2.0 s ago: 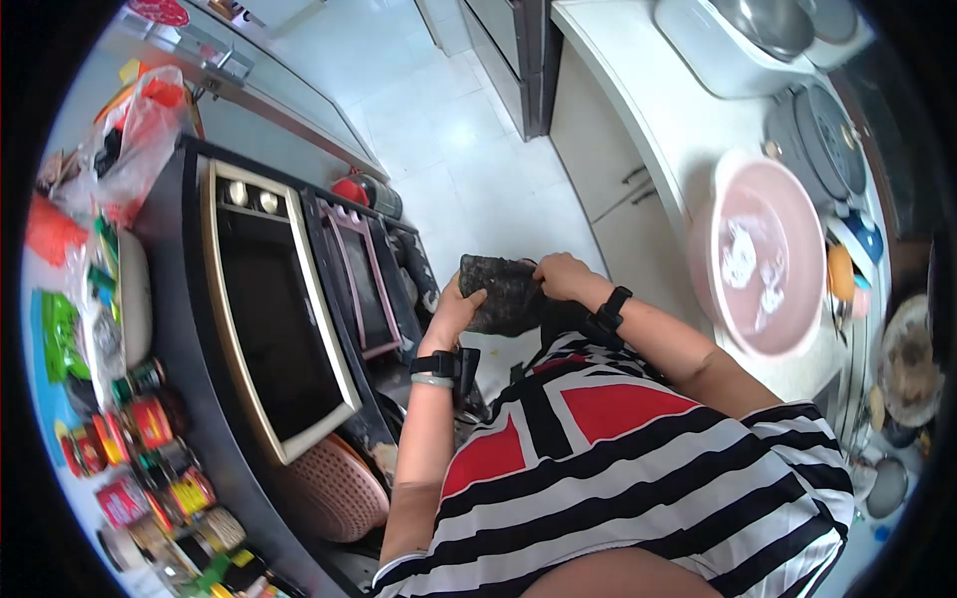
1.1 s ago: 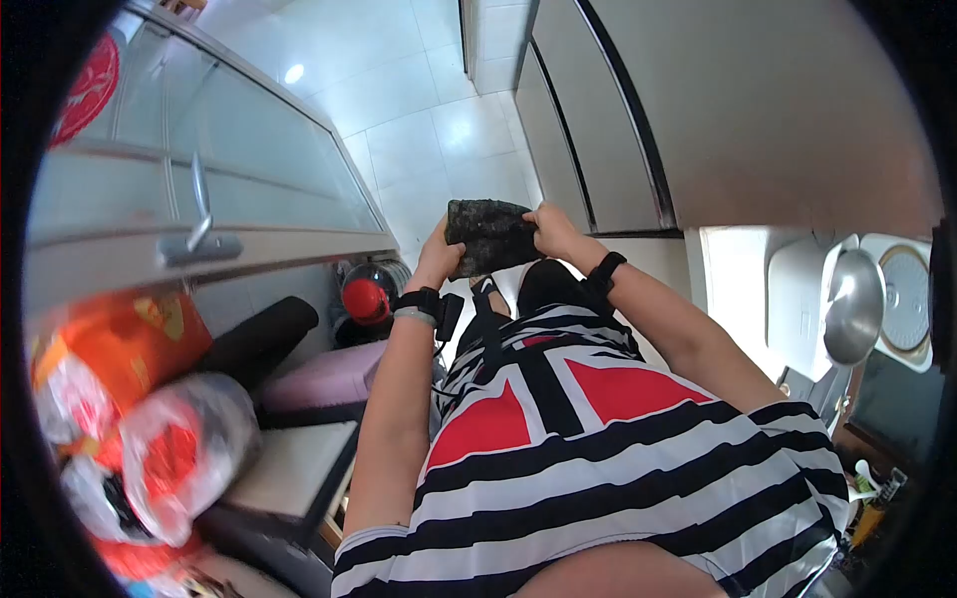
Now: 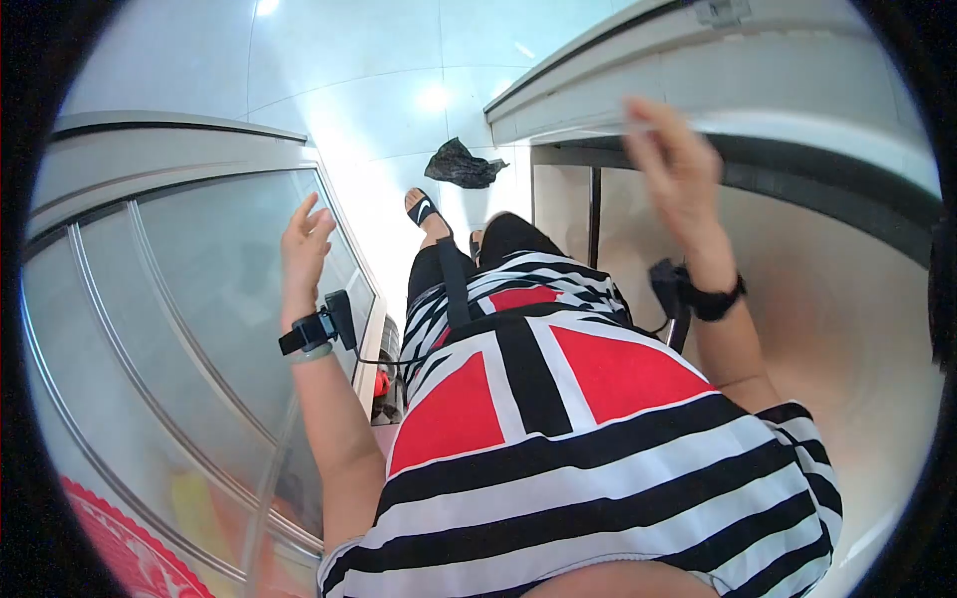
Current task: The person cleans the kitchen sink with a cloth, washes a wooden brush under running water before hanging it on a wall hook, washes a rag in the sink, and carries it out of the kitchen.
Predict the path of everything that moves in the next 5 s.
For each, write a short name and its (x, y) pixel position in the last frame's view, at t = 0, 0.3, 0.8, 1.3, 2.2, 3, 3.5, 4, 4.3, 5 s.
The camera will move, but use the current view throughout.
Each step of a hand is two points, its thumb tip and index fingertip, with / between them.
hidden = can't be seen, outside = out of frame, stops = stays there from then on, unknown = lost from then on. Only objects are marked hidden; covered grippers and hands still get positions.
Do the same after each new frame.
left hand: (333, 212)/(320, 197) (315, 186)/(303, 176) (316, 182)/(305, 173) (307, 192)/(295, 182) (304, 198)/(291, 192) (326, 240)/(318, 233) (329, 227)/(320, 214) (326, 224)/(317, 212) (321, 227)/(311, 218) (351, 345)/(354, 345)
right hand: (630, 135)/(630, 104) (801, 53)/(811, 33) (794, 55)/(809, 34) (793, 61)/(804, 39) (767, 39)/(767, 23) (743, 27)/(741, 11) (760, 60)/(757, 40) (762, 65)/(762, 50) (746, 50)/(750, 39) outside

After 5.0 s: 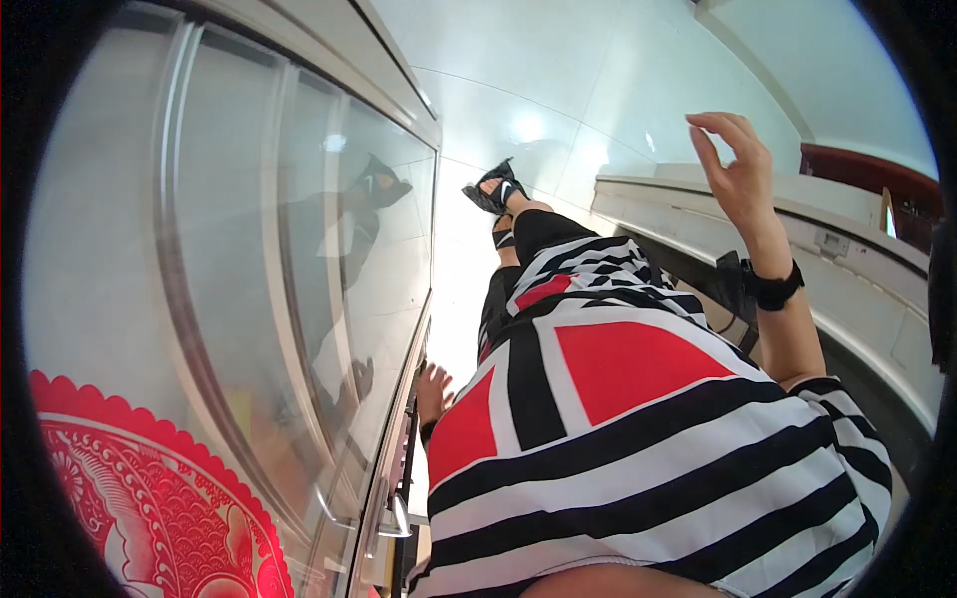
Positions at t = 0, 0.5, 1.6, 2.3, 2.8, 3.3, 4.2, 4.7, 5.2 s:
glass door with red paper decoration: (247, 299) (247, 299) (247, 299) (243, 311) (285, 363) (275, 362) (275, 362) (275, 362) hidden
left hand: (442, 366)/(439, 360) (410, 426)/(407, 418) (395, 433)/(389, 416) (329, 382)/(324, 361) (314, 376)/(311, 363) (316, 374)/(312, 363) (292, 358)/(288, 351) (319, 387)/(321, 388) (402, 482)/(410, 494)
right hand: (700, 137)/(697, 123) (581, 188)/(576, 177) (450, 557)/(448, 541) (334, 522)/(356, 537) (338, 520)/(356, 528) (324, 488)/(370, 510) (202, 376)/(183, 388) (150, 356)/(138, 361) (114, 341)/(98, 347)

